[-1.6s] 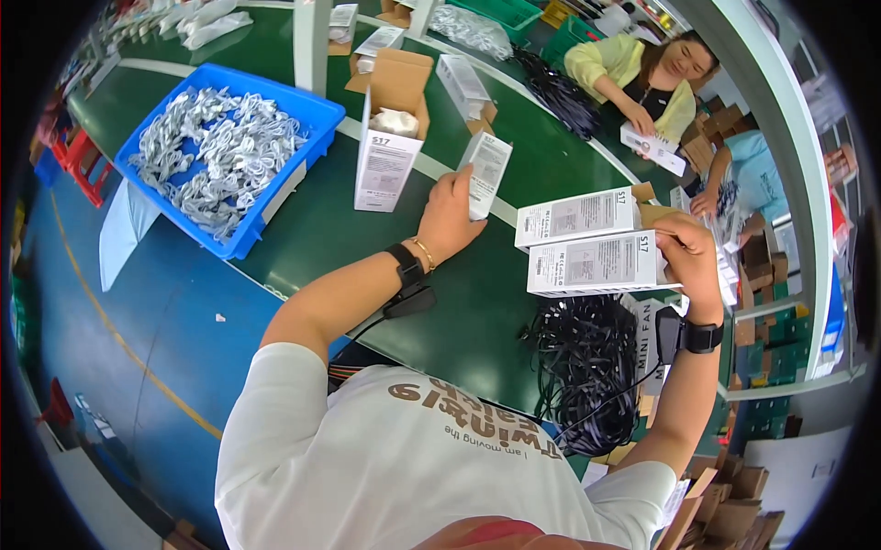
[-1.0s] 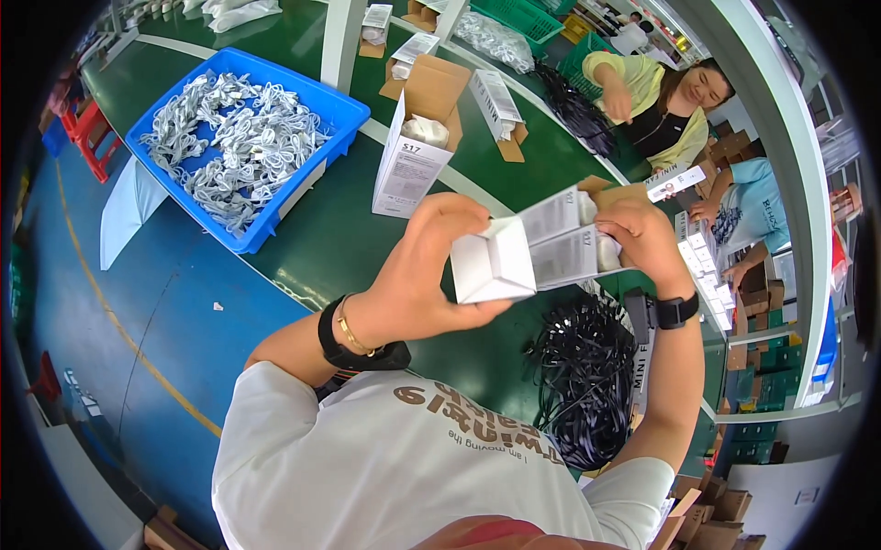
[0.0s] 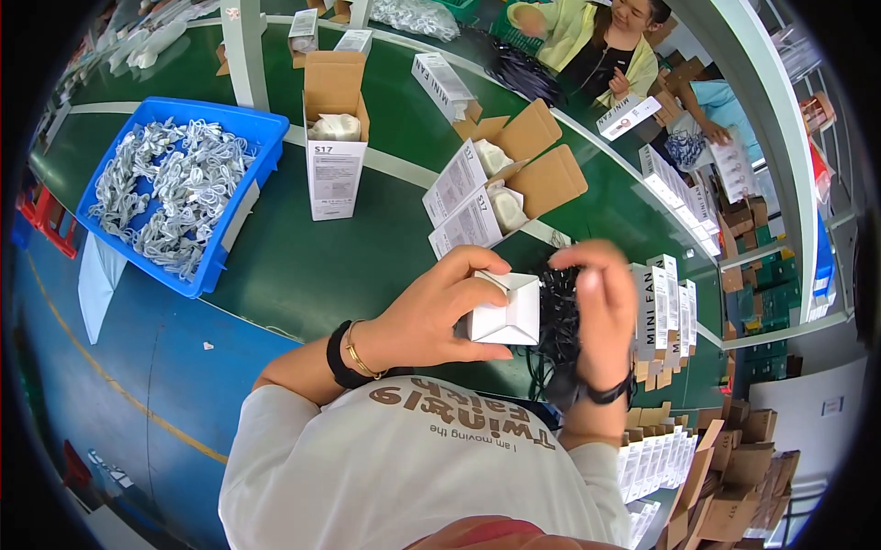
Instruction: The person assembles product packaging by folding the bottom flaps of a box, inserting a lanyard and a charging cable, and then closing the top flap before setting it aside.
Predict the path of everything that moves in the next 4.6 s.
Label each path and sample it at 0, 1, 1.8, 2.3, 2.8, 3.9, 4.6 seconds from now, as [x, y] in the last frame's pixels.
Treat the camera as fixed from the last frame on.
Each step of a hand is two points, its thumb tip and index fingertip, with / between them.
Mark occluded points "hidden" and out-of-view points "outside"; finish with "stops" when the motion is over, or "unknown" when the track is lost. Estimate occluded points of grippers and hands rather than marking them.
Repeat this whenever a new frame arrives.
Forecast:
white mini fan box: [502, 308] [535, 354] [540, 359] [540, 355] [542, 354] [541, 354] [398, 346]
left hand: [500, 355]/[505, 297] [523, 397]/[554, 325] [512, 406]/[548, 347] [511, 407]/[539, 355] [508, 406]/[516, 369] [513, 405]/[553, 342] [334, 394]/[345, 326]
right hand: [566, 282]/[563, 256] [542, 364]/[560, 336] [559, 384]/[564, 361] [543, 362]/[550, 301] [544, 358]/[541, 303] [545, 354]/[550, 291] [475, 343]/[466, 323]

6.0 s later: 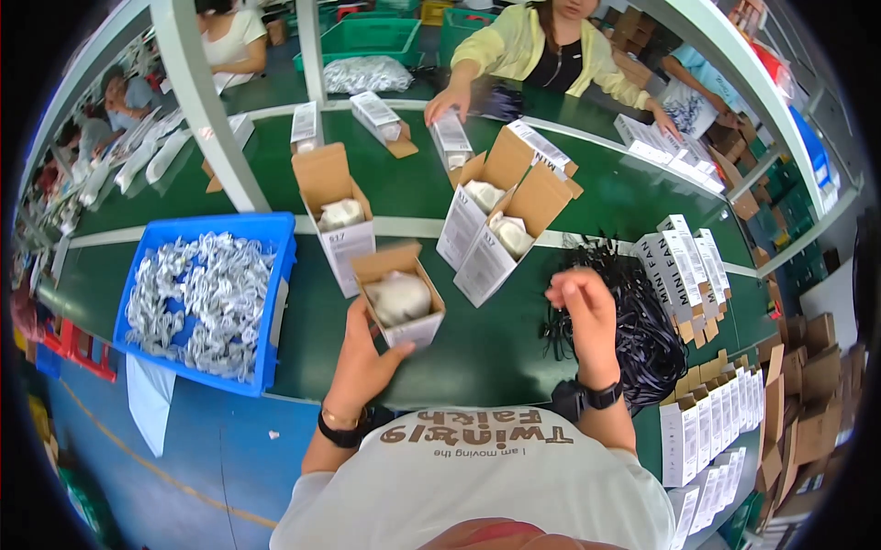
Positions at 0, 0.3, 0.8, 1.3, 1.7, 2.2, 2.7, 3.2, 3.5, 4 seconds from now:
white mini fan box: [402, 302] [403, 287] [385, 275] stops
black lanyard: hidden hidden hidden hidden [540, 336] [518, 275] [533, 341] [588, 351] [578, 352] [522, 369]
left hand: [418, 355]/[383, 296] [406, 338]/[378, 280] [376, 311]/[350, 275] [487, 371]/[502, 355] [570, 346]/[577, 323] [498, 279]/[514, 274] [522, 335]/[525, 322] [505, 361]/[510, 358] [504, 371]/[504, 372] [521, 371]/[522, 370]
right hand: [577, 287]/[564, 287] [584, 350]/[583, 344] [574, 315]/[586, 293] [573, 315]/[590, 306] [553, 352]/[547, 349] [585, 345]/[583, 331] [564, 346]/[560, 330] [654, 346]/[643, 354] [690, 334]/[685, 322] [519, 382]/[512, 369]

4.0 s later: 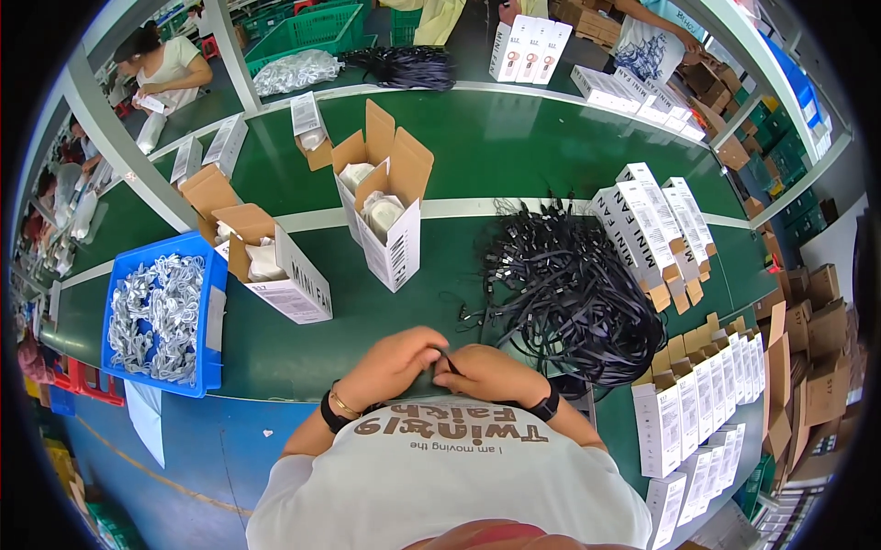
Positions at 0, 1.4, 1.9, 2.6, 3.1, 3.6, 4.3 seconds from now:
black lanyard: [445, 357] [487, 338] [486, 338] [467, 324] [434, 340] [448, 333] [399, 338]
coiled white charging cable: hidden hidden hidden [342, 383] [429, 317] [452, 358] [417, 336]
left hand: [438, 361]/[442, 359] [185, 326]/[175, 309] [169, 319]/[169, 312] [333, 392]/[326, 377] [427, 333]/[427, 310] [439, 362]/[437, 349] [397, 347]/[385, 337]
right hand: [444, 371]/[439, 357] [496, 316]/[482, 321] [488, 319]/[476, 325] [478, 329]/[460, 323] [429, 328]/[425, 319] [442, 326]/[441, 318] [410, 329]/[398, 304]

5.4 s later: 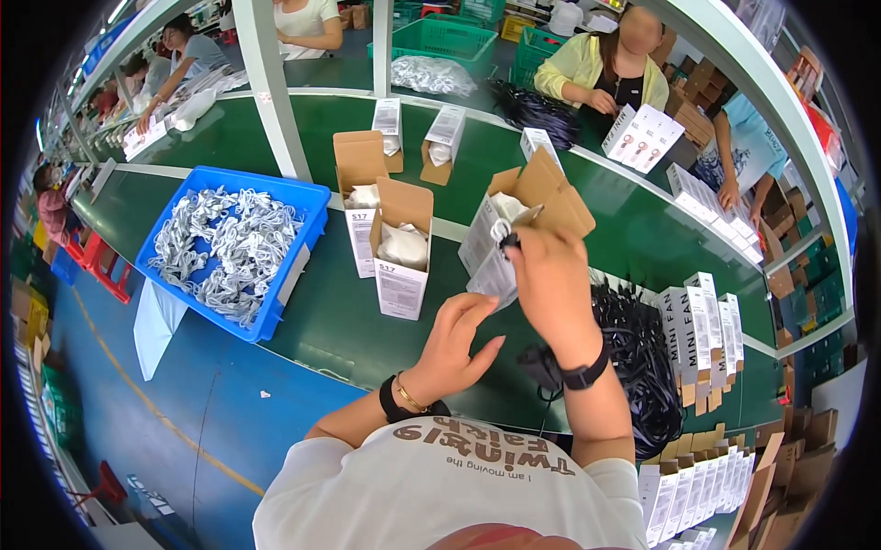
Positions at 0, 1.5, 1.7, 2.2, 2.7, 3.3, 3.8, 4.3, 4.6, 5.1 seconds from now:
white mini fan box: [498, 275] [540, 326] [531, 327] [536, 318] [533, 339] [523, 336] [522, 337] [523, 340] [526, 343] [513, 338]
black lanyard: [511, 243] hidden [529, 336] hidden hidden hidden hidden hidden hidden hidden
left hand: [496, 340]/[495, 298] [526, 361]/[530, 296] [515, 353]/[518, 285] [518, 359]/[530, 304] [519, 367]/[540, 337] [519, 369]/[520, 295] [519, 371]/[519, 295] [518, 372]/[525, 319] [518, 378]/[525, 342] [504, 370]/[505, 326]
right hand: [516, 253]/[517, 235] [536, 380]/[536, 338] [563, 358]/[590, 311] [527, 369]/[547, 314] [560, 329]/[546, 297] [527, 366]/[531, 330] [532, 360]/[531, 341] [530, 374]/[526, 348] [547, 362]/[543, 328] [549, 366]/[570, 312]

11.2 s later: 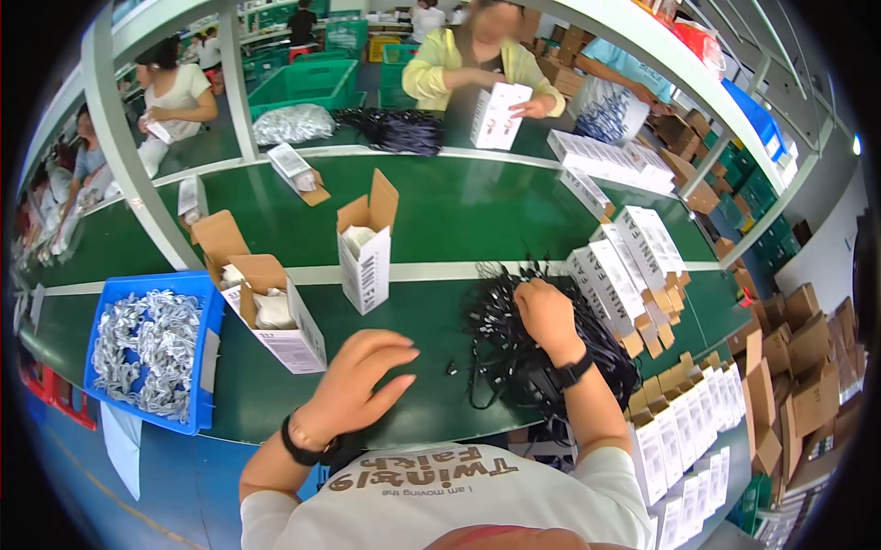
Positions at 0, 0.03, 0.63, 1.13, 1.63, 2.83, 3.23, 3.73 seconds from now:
black lanyard: hidden hidden hidden [448, 346] [512, 354] [574, 389] [642, 327] hidden
left hand: [406, 391]/[403, 365] [414, 375]/[415, 345] [472, 344]/[477, 313] [411, 363]/[425, 364] [386, 370]/[396, 356] [559, 386]/[564, 390] [542, 317]/[549, 321] [485, 361]/[478, 358]
right hand: [517, 303]/[519, 299] [511, 302]/[513, 300] [510, 317]/[506, 312] [503, 335]/[497, 327] [658, 272]/[646, 252] [644, 399]/[638, 343] [744, 352]/[769, 344] outside

